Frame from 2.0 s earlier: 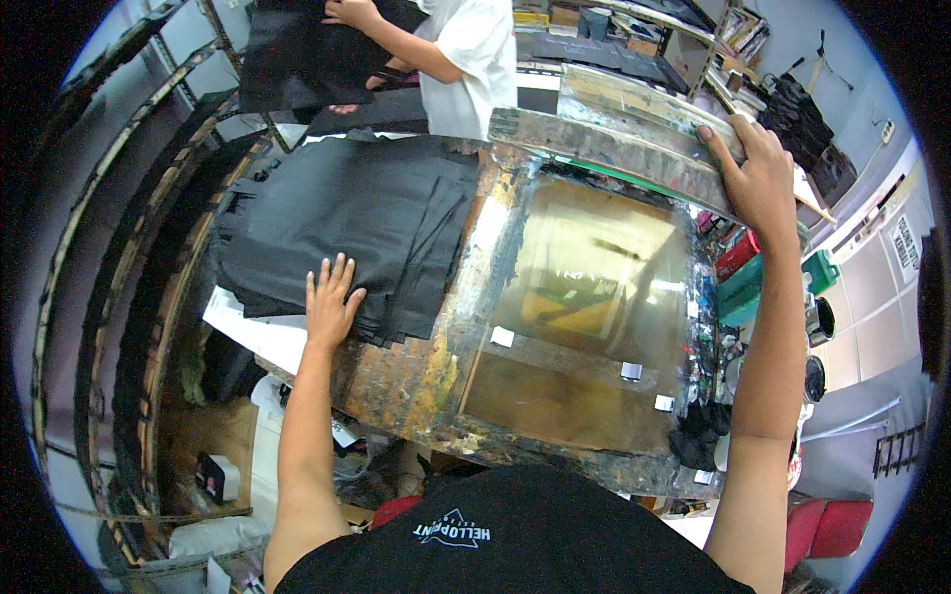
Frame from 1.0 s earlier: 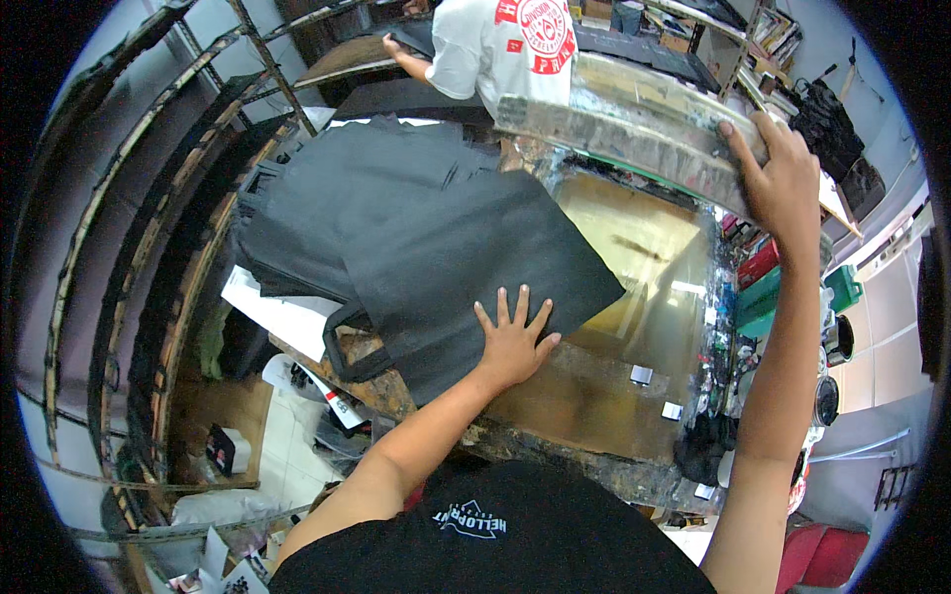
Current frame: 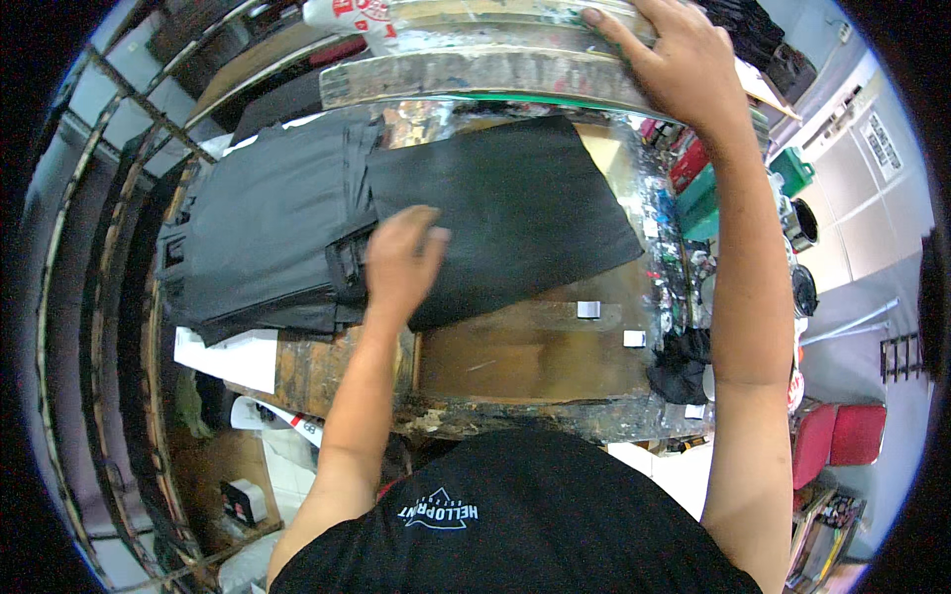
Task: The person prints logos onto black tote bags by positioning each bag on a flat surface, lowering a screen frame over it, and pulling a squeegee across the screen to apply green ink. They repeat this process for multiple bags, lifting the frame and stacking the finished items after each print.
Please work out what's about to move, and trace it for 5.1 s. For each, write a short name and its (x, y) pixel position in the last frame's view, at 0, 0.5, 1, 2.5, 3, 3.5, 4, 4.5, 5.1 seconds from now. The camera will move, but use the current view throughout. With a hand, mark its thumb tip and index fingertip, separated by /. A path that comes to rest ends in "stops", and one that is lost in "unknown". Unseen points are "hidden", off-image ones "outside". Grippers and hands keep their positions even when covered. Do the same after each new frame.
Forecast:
wooden screen printing frame with green mesh: (513, 74) (500, 72) (519, 67) (526, 92) (527, 145) (530, 207) (531, 206) (535, 226) (538, 209)
wooden squeegee: (528, 15) (531, 15) (528, 14) hidden (548, 87) (529, 249) (524, 268) (529, 124) (530, 117)
black tote bag: (502, 215) (487, 226) (504, 221) (526, 217) (543, 232) stops
left hand: (439, 237)/(430, 214) (257, 279)/(236, 259) (556, 256)/(531, 218) (569, 291)/(551, 241) (406, 181)/(375, 153) (446, 326)/(402, 280) (448, 329)/(399, 283) (445, 344)/(396, 291) (478, 183)/(447, 132)
right hand: (590, 8)/(637, 33) (603, 27)/outside (586, 3)/(636, 24) (592, 6)/(640, 31) (594, 98)/(624, 58) (568, 261)/(564, 231) (568, 281)/(566, 248) (557, 134)/(550, 108) (554, 118)/(549, 104)

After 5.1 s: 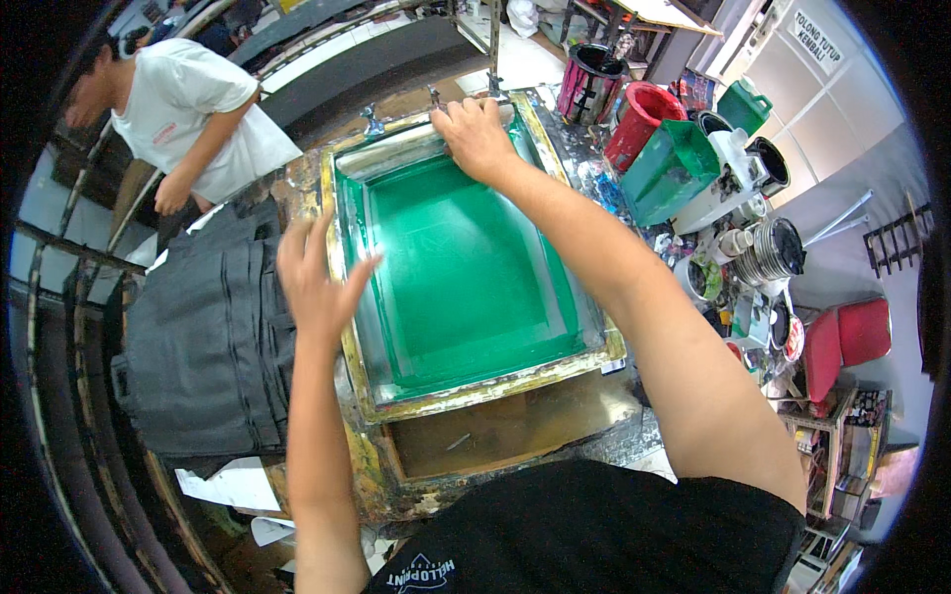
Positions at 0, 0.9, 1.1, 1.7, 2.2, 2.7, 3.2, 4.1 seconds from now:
wooden screen printing frame with green mesh: (464, 260) (464, 260) (464, 260) (464, 263) (421, 215) (387, 125) (390, 131) (407, 143)
wooden squeegee: (423, 141) (460, 278) (481, 351) (487, 376) (379, 177) (349, 65) (321, 73) (334, 80)
black tote bag: (467, 315) (467, 315) (467, 315) (467, 315) (467, 315) (427, 290) (241, 315) (55, 301)
black tote bag: (205, 342) (205, 342) (205, 342) (205, 342) (205, 342) (205, 342) (205, 342) (186, 365)
left hand: (383, 259)/(328, 211) (445, 297)/(398, 298) (465, 364)/(418, 366) (403, 413)/(349, 390) (366, 343)/(299, 334) (280, 301)/(252, 281) (148, 369)/(131, 390) (180, 402)/(189, 399)
right hand: (451, 132)/(440, 118) (494, 270)/(489, 262) (518, 338)/(512, 330) (506, 390)/(512, 356) (362, 160)/(499, 122) (323, 65)/(448, 8) (336, 46)/(464, 6) (351, 67)/(471, 32)

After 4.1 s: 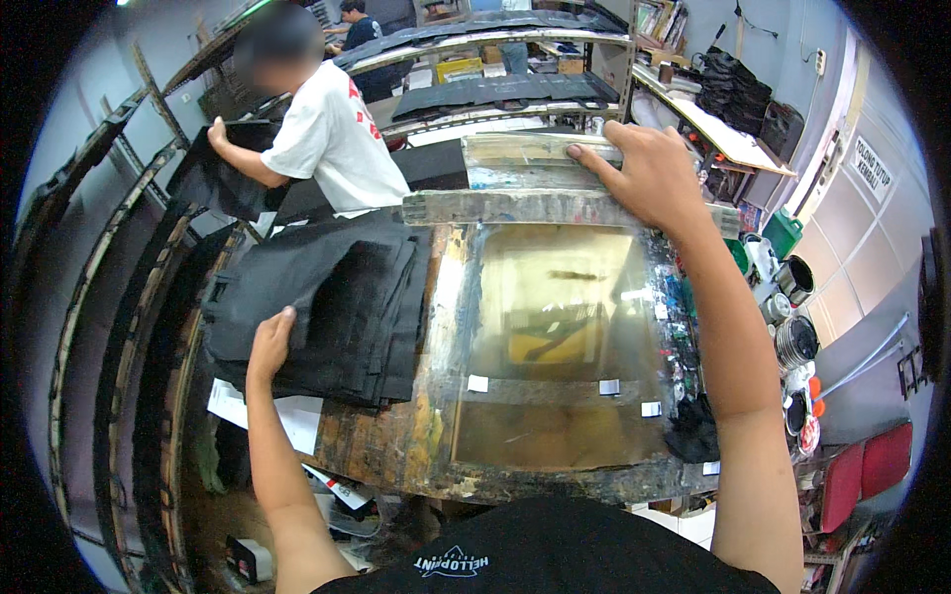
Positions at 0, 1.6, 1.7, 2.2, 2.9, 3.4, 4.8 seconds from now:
wooden screen printing frame with green mesh: (565, 205) (582, 198) (577, 199) (559, 273) (557, 299) (557, 311) (564, 304)
wooden squeegee: (557, 153) (577, 164) (573, 165) (562, 305) (554, 328) (549, 217) (551, 320)
black tote bag: (305, 297) (568, 311) (565, 312) hidden hidden hidden hidden
left hand: (291, 313)/(292, 321) (629, 418)/(614, 354) (627, 418)/(612, 354) (477, 358)/(450, 320) (481, 414)/(441, 367) (479, 420)/(437, 371) (548, 332)/(513, 319)
right hand: (573, 151)/(618, 153) (564, 137)/(612, 154) (564, 138)/(615, 157) (596, 318)/(605, 284) (590, 342)/(585, 312) (573, 224)/(567, 202) (585, 326)/(580, 313)

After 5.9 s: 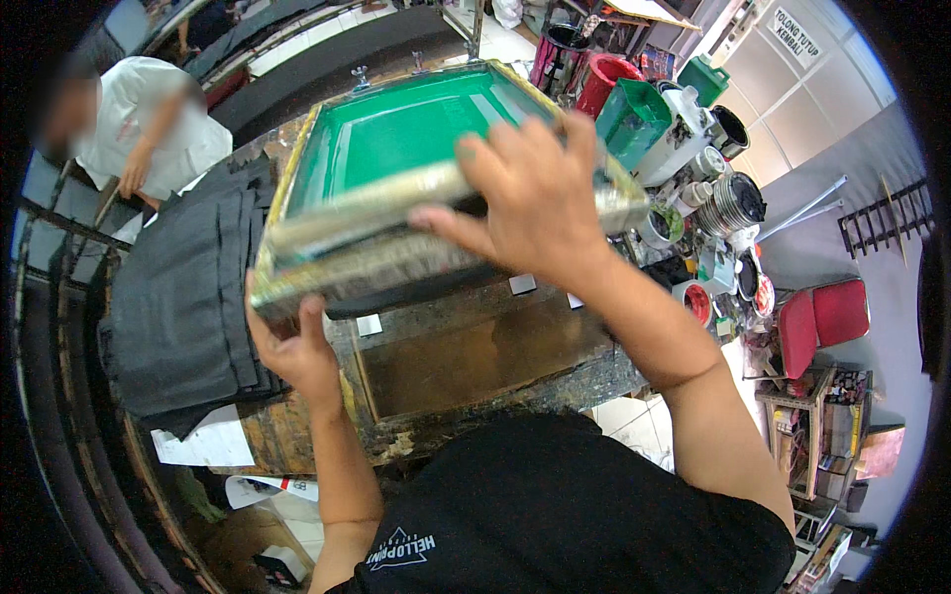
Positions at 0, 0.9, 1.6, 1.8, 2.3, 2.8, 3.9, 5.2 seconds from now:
wooden screen printing frame with green mesh: (431, 163) (394, 79) (385, 87) (383, 85) (379, 83) (375, 94) (400, 76) (399, 104)
wooden squeegee: (423, 193) (358, 22) (364, 32) (368, 22) (365, 19) (361, 28) (383, 8) (375, 41)
black tote bag: (416, 300) (412, 196) (200, 233) (141, 188) (141, 188) hidden hidden hidden
black tote bag: (181, 297) (181, 297) (181, 297) (181, 297) (188, 304) (173, 305) (341, 232) (406, 270)
left hand: (312, 291)/(253, 271) (283, 230)/(271, 210) (180, 342)/(157, 340) (247, 361)/(208, 343) (235, 364)/(196, 344) (162, 348)/(158, 328) (452, 323)/(409, 271) (368, 245)/(298, 213)
right hand: (424, 217)/(472, 158) (370, 3)/outside (385, 12)/(465, 6) (388, 8)/outside (394, 12)/(470, 1) (399, 13)/(471, 4) outside (378, 31)/(450, 4)

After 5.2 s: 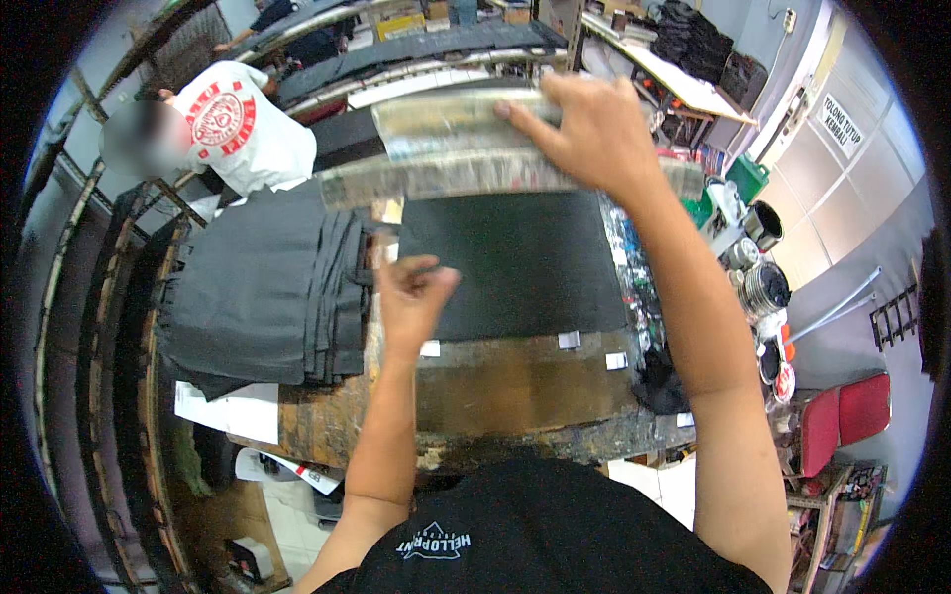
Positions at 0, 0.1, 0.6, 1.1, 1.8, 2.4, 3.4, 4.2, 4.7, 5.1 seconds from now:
wooden screen printing frame with green mesh: (505, 172) (496, 212) (503, 241) (502, 247) (502, 262) (513, 246) (513, 246) (512, 256) (506, 205) (506, 132)
wooden squeegee: (498, 120) (496, 165) (511, 279) (492, 266) (480, 168) (489, 170) (505, 318) (511, 344) (503, 162) (495, 88)
left hand: (453, 277)/(397, 238) (398, 259)/(344, 219) (451, 366)/(394, 328) (448, 375)/(393, 334) (439, 389)/(386, 346) (483, 175)/(454, 166) (497, 330)/(458, 324) (419, 387)/(389, 350) (396, 257)/(328, 223) (423, 335)/(387, 321)
right hand: (504, 116)/(552, 102) (508, 165)/(555, 152) (552, 302)/(548, 260) (533, 277)/(525, 246) (504, 180)/(498, 151) (513, 169)/(506, 157) (538, 319)/(534, 311) (527, 370)/(532, 337) (498, 172)/(548, 150) (485, 67)/(547, 85)

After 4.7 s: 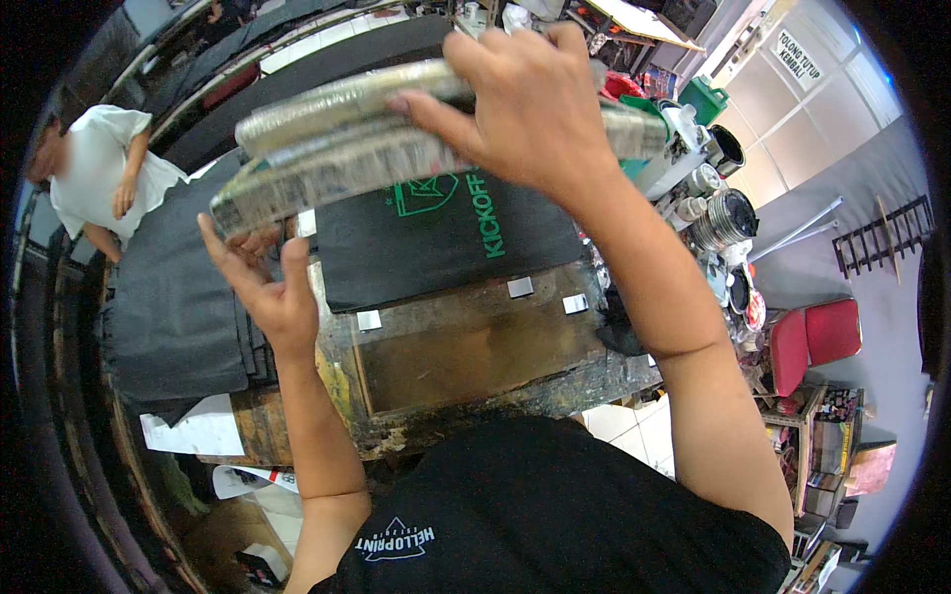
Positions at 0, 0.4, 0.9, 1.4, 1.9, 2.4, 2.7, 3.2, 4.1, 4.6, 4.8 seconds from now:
wooden screen printing frame with green mesh: (423, 148) (415, 64) (415, 54) (436, 62) (410, 68) (412, 72) (414, 76) (420, 60) (410, 60) (412, 98) (429, 176)
wooden squeegee: (409, 97) (391, 9) outside (405, 9) (372, 14) (373, 19) (383, 25) (402, 6) (380, 13) (384, 46) (431, 205)
black tote bag: (450, 230) (444, 203) (368, 206) (247, 234) (31, 320) (31, 320) (31, 320) hidden hidden hidden hidden
black tote bag: (181, 304) (181, 304) (181, 304) (181, 304) (190, 304) (174, 287) (192, 280) (368, 229) (436, 210) (435, 214) hidden
left hand: (301, 236)/(222, 215) (360, 306)/(320, 298) (212, 227)/(213, 216) (148, 295)/(138, 308) (243, 361)/(202, 337) (194, 353)/(195, 334) (265, 302)/(264, 289) (450, 286)/(443, 251) (524, 299)/(518, 254) (377, 240)/(301, 209) (363, 300)/(316, 259)
right hand: (402, 111)/(468, 75) outside outside (412, 3)/outside (402, 9)/(478, 5) (397, 16)/(475, 8) (391, 16)/(460, 5) outside outside (399, 45)/(464, 26) (468, 214)/(476, 173)

